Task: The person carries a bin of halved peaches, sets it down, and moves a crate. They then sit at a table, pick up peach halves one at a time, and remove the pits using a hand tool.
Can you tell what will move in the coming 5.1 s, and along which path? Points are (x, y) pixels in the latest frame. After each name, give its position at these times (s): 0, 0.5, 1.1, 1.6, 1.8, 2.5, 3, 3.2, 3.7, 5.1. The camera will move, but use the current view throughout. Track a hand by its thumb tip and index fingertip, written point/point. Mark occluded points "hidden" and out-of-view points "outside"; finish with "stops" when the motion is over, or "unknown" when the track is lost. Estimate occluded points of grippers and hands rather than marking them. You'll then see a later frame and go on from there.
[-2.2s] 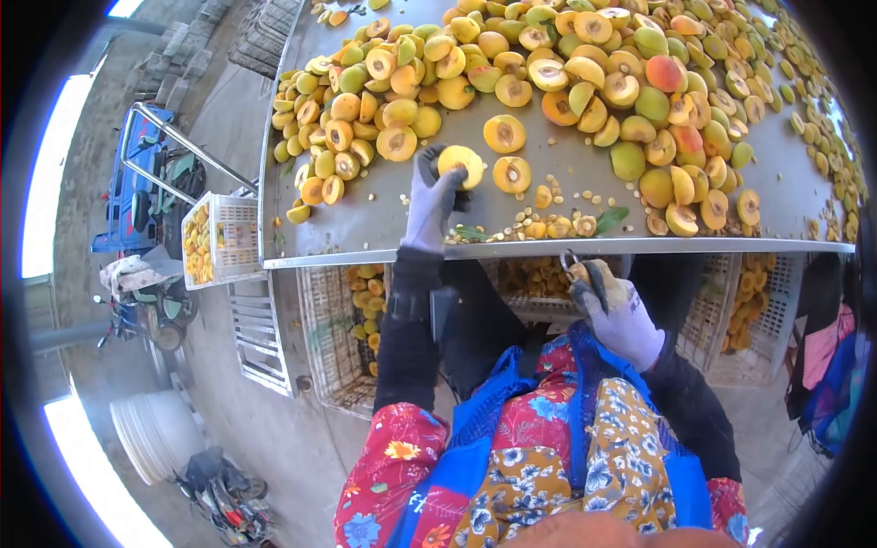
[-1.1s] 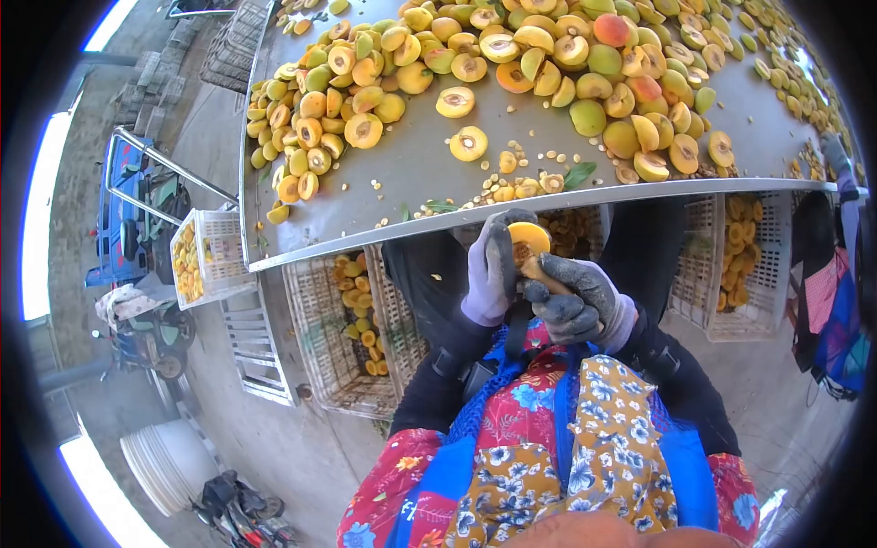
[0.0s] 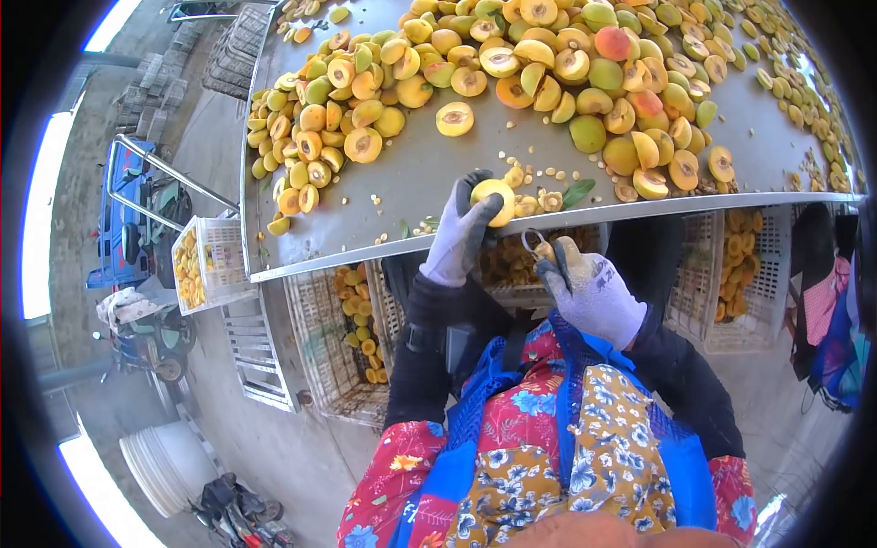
pitting tool with metal loop: (543, 252) (535, 280) (547, 305) (550, 302) (547, 301) (559, 290) (562, 255) (555, 237) (533, 270) (546, 301)
yellow peach half: (493, 203) (520, 270) (536, 272) (544, 285) (540, 290) (423, 291) hidden hidden hidden hidden
yellow peach half: (455, 119) (455, 119) (455, 119) (455, 119) (455, 119) (455, 119) (458, 114) (484, 159) (514, 266) (538, 276)
left hand: (497, 194)/(495, 184) (498, 245)/(520, 242) (508, 265)/(540, 249) (536, 261)/(550, 267) (539, 269)/(543, 274) (413, 295)/(405, 268) (462, 113)/(435, 107) (489, 153)/(486, 151) (522, 267)/(505, 225) (509, 255)/(535, 239)
right hand: (545, 269)/(554, 260) (533, 304)/(549, 285) (551, 287)/(543, 323) (550, 306)/(552, 331) (548, 312)/(549, 314) (564, 278)/(552, 294) (566, 268)/(567, 269) (557, 252)/(563, 234) (538, 299)/(550, 282) (551, 282)/(545, 321)

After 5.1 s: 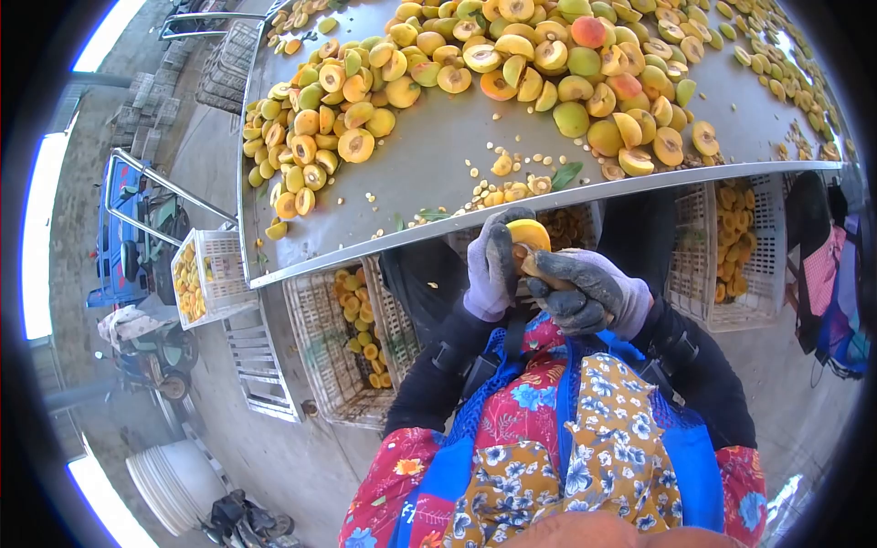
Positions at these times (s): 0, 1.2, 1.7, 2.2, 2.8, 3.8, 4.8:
pitting tool with metal loop: (540, 270) (544, 244) (507, 212) (516, 244) (521, 259) (538, 252) (569, 260)
large yellow peach half: (356, 145) (356, 145) (450, 194) (497, 243) (514, 247) (528, 245) (545, 246)
left hand: (499, 228)/(525, 214) (341, 168)/(312, 169) (449, 194)/(442, 173) (472, 222)/(490, 214) (497, 230)/(494, 222) (511, 226)/(522, 217) (538, 235)/(550, 215)
right hand: (543, 251)/(540, 291) (547, 237)/(550, 264) (510, 227)/(520, 214) (521, 266)/(537, 247) (521, 256)/(536, 287) (538, 245)/(545, 283) (561, 243)/(572, 277)

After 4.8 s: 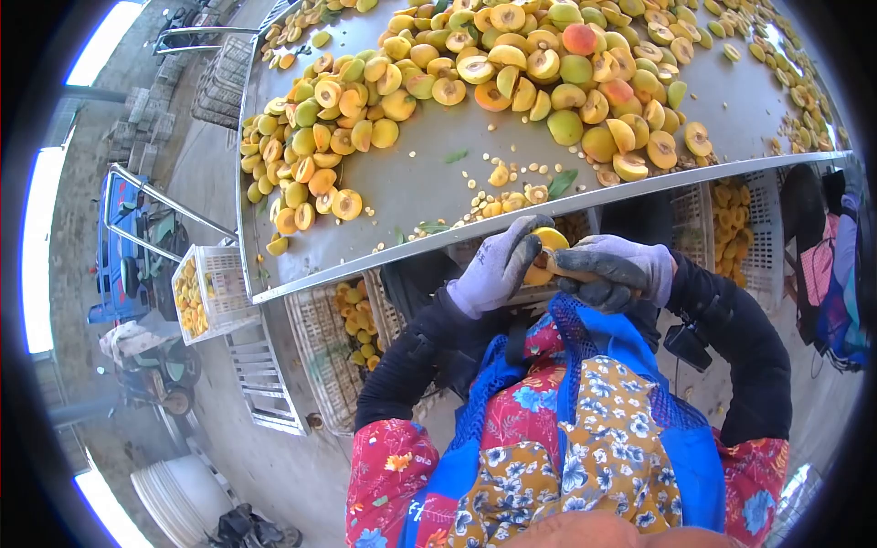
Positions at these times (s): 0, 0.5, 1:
pitting tool with metal loop: (567, 269) (569, 250) (547, 264)
large yellow peach half: (544, 255) (519, 251) (369, 319)
left hand: (537, 245)/(547, 225) (501, 230)/(521, 222) (357, 302)/(349, 303)
right hand: (559, 252)/(571, 285) (566, 263)/(571, 251) (544, 263)/(553, 282)

